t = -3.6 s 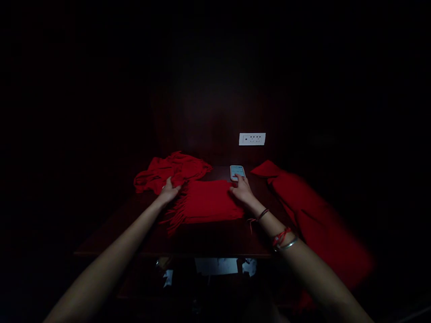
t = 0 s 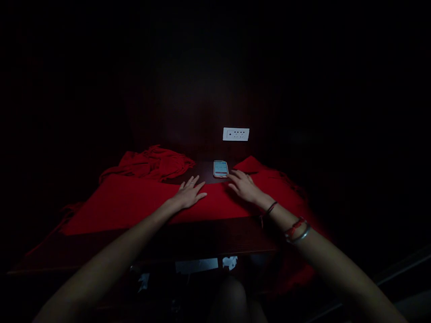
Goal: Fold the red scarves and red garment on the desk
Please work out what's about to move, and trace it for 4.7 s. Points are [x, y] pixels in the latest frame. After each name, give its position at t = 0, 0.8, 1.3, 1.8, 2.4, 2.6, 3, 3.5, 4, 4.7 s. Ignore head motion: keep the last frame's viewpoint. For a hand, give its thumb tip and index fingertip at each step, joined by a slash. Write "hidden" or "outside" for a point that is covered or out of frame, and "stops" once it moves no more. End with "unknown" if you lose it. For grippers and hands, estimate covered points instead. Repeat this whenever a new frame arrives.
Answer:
red fringed scarf: [195, 203] [199, 201] [195, 202] [194, 200] [197, 203] [195, 201] [196, 202] [200, 202] [194, 203] [197, 194]
left hand: [204, 194]/[203, 183] [203, 196]/[202, 187] [204, 196]/[202, 187] [197, 199]/[196, 188] [162, 201]/[162, 190] unknown
right hand: [231, 185]/[227, 175] [281, 183]/[283, 185] [215, 201]/[214, 190] [207, 201]/[208, 188] [175, 206]/[180, 190] [187, 207]/[190, 195] [246, 188]/[247, 178] [245, 189]/[246, 180] [248, 176]/[245, 178] [276, 155]/[279, 156]

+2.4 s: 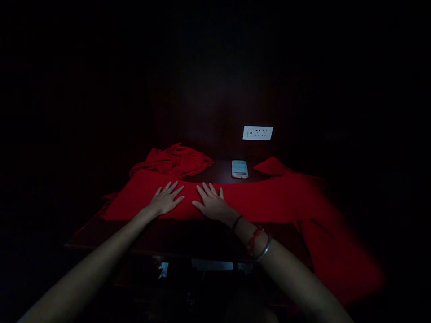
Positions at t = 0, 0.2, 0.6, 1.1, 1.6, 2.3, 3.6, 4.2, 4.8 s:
red fringed scarf: [215, 203] [214, 201] [214, 201] [218, 202] [213, 202] [216, 194] [208, 195] [212, 195] [207, 194]
right hand: [195, 204]/[200, 188] [206, 206]/[209, 194] [268, 191]/[270, 181] [267, 193]/[268, 183] [270, 178]/[267, 180] [306, 156]/[309, 157] [231, 215]/[227, 209] [244, 206]/[246, 192] [251, 187]/[251, 187]

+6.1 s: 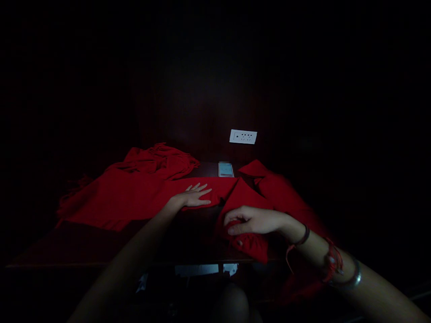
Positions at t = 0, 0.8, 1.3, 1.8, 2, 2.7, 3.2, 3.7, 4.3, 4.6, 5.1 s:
red fringed scarf: [192, 194] [196, 194] [200, 193] [200, 192] [201, 191] [205, 200] [210, 200] [213, 201] [208, 199] stops
right hand: [229, 233]/[227, 237] [243, 186]/[235, 186] [246, 170]/[243, 169] [229, 182]/[227, 175] [235, 183]/[234, 181] [231, 194]/[232, 181] [243, 188]/[238, 182] [240, 188]/[239, 179] [227, 192]/[234, 185] [230, 189]/[234, 183] [226, 194]/[229, 186]

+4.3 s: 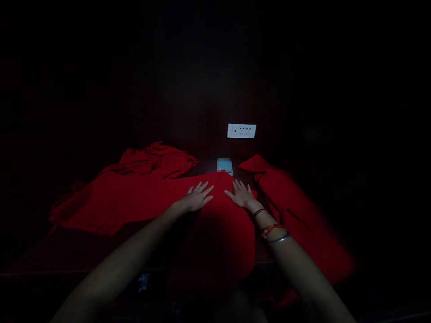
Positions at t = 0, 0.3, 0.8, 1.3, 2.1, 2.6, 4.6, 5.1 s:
red fringed scarf: [205, 197] [205, 196] [205, 195] [205, 195] [195, 192] [186, 198] [237, 205] [233, 204]
left hand: [212, 197]/[213, 186] [214, 199]/[216, 190] [212, 199]/[214, 189] [211, 196]/[210, 185] [135, 182]/[123, 170] unknown
right hand: [225, 190]/[233, 182] [229, 187]/[233, 180] [224, 192]/[228, 183] [219, 195]/[223, 184] [215, 193]/[214, 184] [192, 197]/[187, 190] [311, 180]/[307, 165] [233, 192]/[231, 179]

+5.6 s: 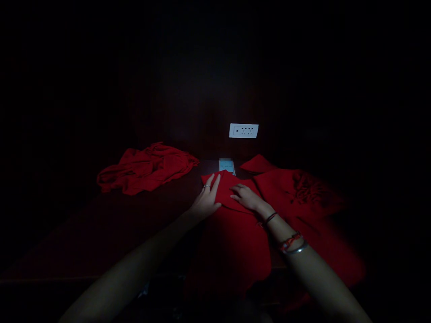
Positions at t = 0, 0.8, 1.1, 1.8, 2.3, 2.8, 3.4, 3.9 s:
left hand: [219, 205]/[220, 177] [204, 192]/[204, 186] [201, 188]/[203, 177] [197, 186]/[199, 173] [206, 192]/[202, 184] [219, 204]/[218, 192] stops
right hand: [231, 195]/[229, 188] [228, 198]/[228, 185] [226, 202]/[229, 185] [223, 204]/[223, 189] unknown

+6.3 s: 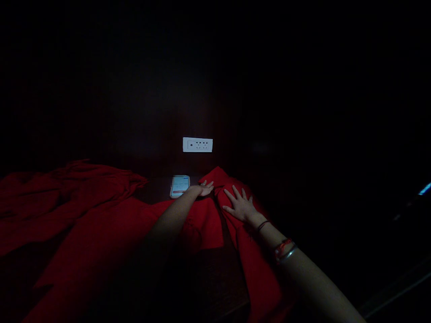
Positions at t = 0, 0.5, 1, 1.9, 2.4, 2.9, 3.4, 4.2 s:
red fringed scarf: [138, 229] [131, 249] [146, 247] [150, 242] [144, 245] [156, 241] [154, 236] [159, 238]
right hand: [223, 206]/[226, 190] [160, 245]/[165, 210] [258, 163]/[256, 158] [226, 188]/[220, 182] [172, 228]/[171, 212] [171, 207]/[171, 203] [159, 201]/[161, 198] [214, 205]/[212, 194]

